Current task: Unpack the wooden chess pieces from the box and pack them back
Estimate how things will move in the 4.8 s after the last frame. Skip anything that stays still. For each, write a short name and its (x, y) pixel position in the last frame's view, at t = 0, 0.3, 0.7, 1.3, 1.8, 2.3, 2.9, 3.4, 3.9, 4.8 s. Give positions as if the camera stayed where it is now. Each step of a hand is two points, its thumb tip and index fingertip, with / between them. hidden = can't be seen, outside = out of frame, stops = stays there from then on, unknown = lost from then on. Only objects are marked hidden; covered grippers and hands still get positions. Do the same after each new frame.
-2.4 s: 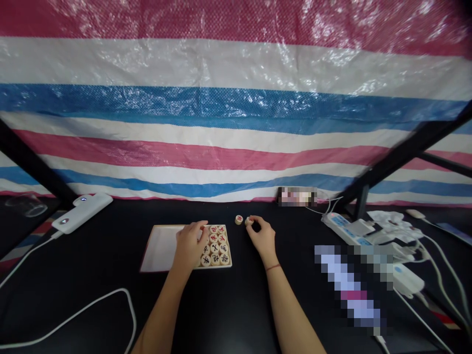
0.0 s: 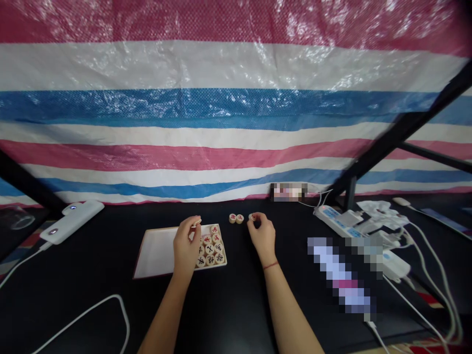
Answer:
round wooden chess piece: (198, 222) (200, 222) (217, 232) (247, 217) stops
left hand: (199, 225)/(199, 218) (203, 226)/(200, 216) (213, 235)/(216, 226) (213, 233)/(216, 225) (211, 233)/(215, 225) (205, 232)/(207, 229) (217, 230)/(218, 227) (212, 230)/(217, 225) (207, 229)/(213, 225) (210, 228)/(207, 232)
right hand: (251, 219)/(249, 216) (247, 221)/(245, 220) (215, 235)/(213, 228) (247, 222)/(246, 218) (247, 222)/(246, 217) (223, 225)/(219, 228) (221, 225)/(217, 230) (219, 231)/(213, 230) stops

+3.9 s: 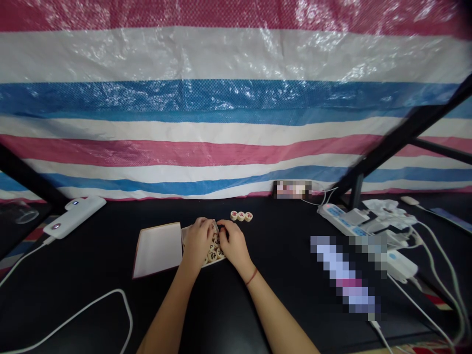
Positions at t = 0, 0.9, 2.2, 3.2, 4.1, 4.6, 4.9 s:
round wooden chess piece: hidden (222, 231) (257, 219) (259, 220) (255, 219) hidden hidden
round wooden chess piece: hidden (213, 228) (209, 228) (259, 217) stops
left hand: (208, 226)/(214, 223) (211, 225)/(209, 229) (213, 229)/(213, 219) (212, 226)/(216, 229) (209, 225)/(214, 229) (197, 226)/(200, 226) (199, 232)/(205, 232)
right hand: (224, 230)/(215, 224) (222, 230)/(214, 228) (217, 234)/(211, 224) (259, 219)/(259, 214) (256, 219)/(255, 215) (249, 217)/(248, 212) (216, 227)/(212, 232)

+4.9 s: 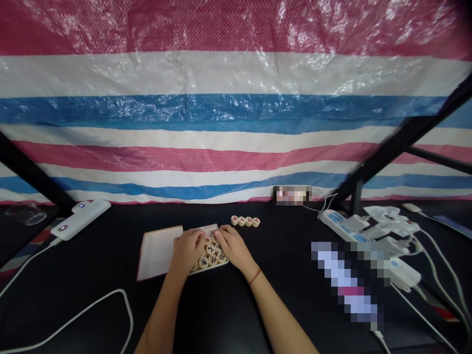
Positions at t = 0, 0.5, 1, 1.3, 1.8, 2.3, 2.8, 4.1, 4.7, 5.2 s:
round wooden chess piece: hidden hidden hidden hidden hidden (221, 228) (237, 230) (237, 229) hidden hidden
round wooden chess piece: hidden hidden hidden hidden (201, 241) (207, 230) (203, 227) (237, 226) stops
round wooden chess piece: hidden hidden hidden hidden hidden hidden hidden hidden (208, 240) (212, 232)
left hand: (201, 235)/(206, 235) (194, 231)/(195, 232) (198, 238)/(199, 241) (198, 239)/(199, 242) (200, 243)/(203, 242) (209, 231)/(207, 227) (206, 232)/(205, 222) (201, 234)/(205, 233) (206, 241)/(207, 243) (212, 232)/(212, 229)
right hand: (217, 231)/(213, 236) (220, 229)/(220, 242) (221, 229)/(223, 242) (221, 229)/(223, 242) (222, 229)/(223, 241) (222, 232)/(220, 224) (232, 231)/(232, 228) (237, 231)/(237, 227) (224, 229)/(224, 241) (215, 241)/(213, 230)

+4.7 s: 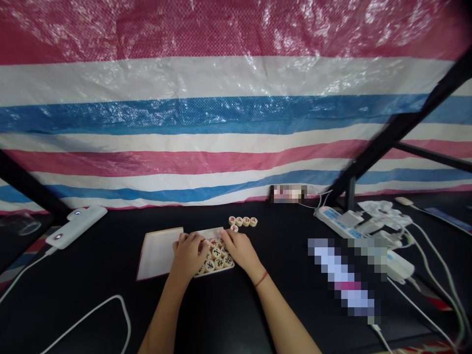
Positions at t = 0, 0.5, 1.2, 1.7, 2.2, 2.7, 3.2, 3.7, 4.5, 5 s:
round wooden chess piece: hidden (218, 240) (242, 231) (242, 231) hidden hidden hidden hidden hidden hidden
round wooden chess piece: (206, 243) (210, 234) (212, 233) (244, 226) (242, 230) stops
round wooden chess piece: hidden hidden hidden hidden hidden hidden hidden hidden (197, 225) (225, 240)
left hand: (204, 243)/(205, 245) (209, 234)/(209, 232) (210, 238)/(211, 227) (215, 240)/(216, 231) (210, 238)/(214, 231) (209, 238)/(213, 233) (206, 238)/(209, 235) (212, 241)/(212, 245) (200, 228)/(199, 221) (221, 245)/(224, 238)
right hand: (222, 231)/(222, 243) (213, 243)/(211, 233) (230, 231)/(232, 227) (242, 229)/(241, 222) (243, 234)/(242, 226) (242, 233)/(242, 228) (227, 230)/(225, 231) (221, 233)/(220, 242) (253, 234)/(251, 234) (222, 242)/(223, 237)

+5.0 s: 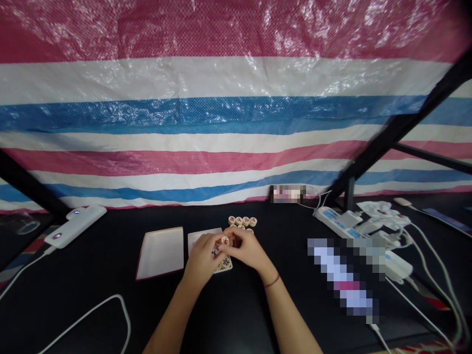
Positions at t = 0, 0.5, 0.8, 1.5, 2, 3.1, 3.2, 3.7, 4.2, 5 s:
round wooden chess piece: (225, 240) (251, 230) stops
round wooden chess piece: hidden hidden hidden hidden hidden (208, 230) (209, 230) (225, 238) (257, 229) (255, 230)
left hand: (221, 245)/(224, 237) (217, 241)/(218, 229) (215, 241)/(218, 231) (215, 240)/(218, 237) (221, 242)/(226, 240) (212, 232)/(210, 224) (212, 232)/(211, 224) (222, 247)/(227, 232) (220, 242)/(223, 231) (198, 245)/(198, 250)
right hand: (222, 242)/(223, 237) (250, 231)/(250, 226) (249, 235)/(251, 226) (239, 229)/(239, 225) (226, 234)/(221, 233) (258, 230)/(257, 228) (257, 230)/(256, 227) (226, 241)/(222, 237) (257, 234)/(256, 232) (225, 237)/(218, 241)

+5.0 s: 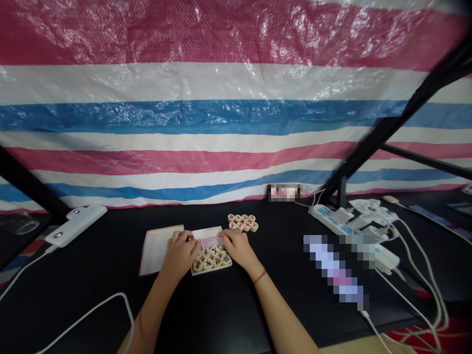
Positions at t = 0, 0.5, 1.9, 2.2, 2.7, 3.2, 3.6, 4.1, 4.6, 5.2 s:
round wooden chess piece: hidden hidden (212, 245) (234, 234) stops
round wooden chess piece: hidden hidden hidden hidden hidden hidden hidden (216, 244) (244, 236) (245, 237)
round wooden chess piece: hidden hidden hidden hidden hidden hidden (204, 252) (207, 242) (203, 237) (246, 232)
left hand: (199, 242)/(199, 247) (198, 249)/(200, 255) (207, 249)/(214, 240) (209, 247)/(211, 234) (204, 244)/(209, 238) (200, 247)/(205, 245) (204, 251)/(205, 254) (206, 242)/(206, 241) (205, 242)/(205, 232) (214, 251)/(213, 236)
right hand: (224, 234)/(218, 238) (228, 237)/(219, 239) (212, 252)/(212, 243) (233, 238)/(232, 234) (233, 241)/(230, 232) (230, 235)/(225, 232) (221, 238)/(220, 248) (217, 246)/(215, 240) (243, 236)/(242, 234) (244, 236)/(241, 230)

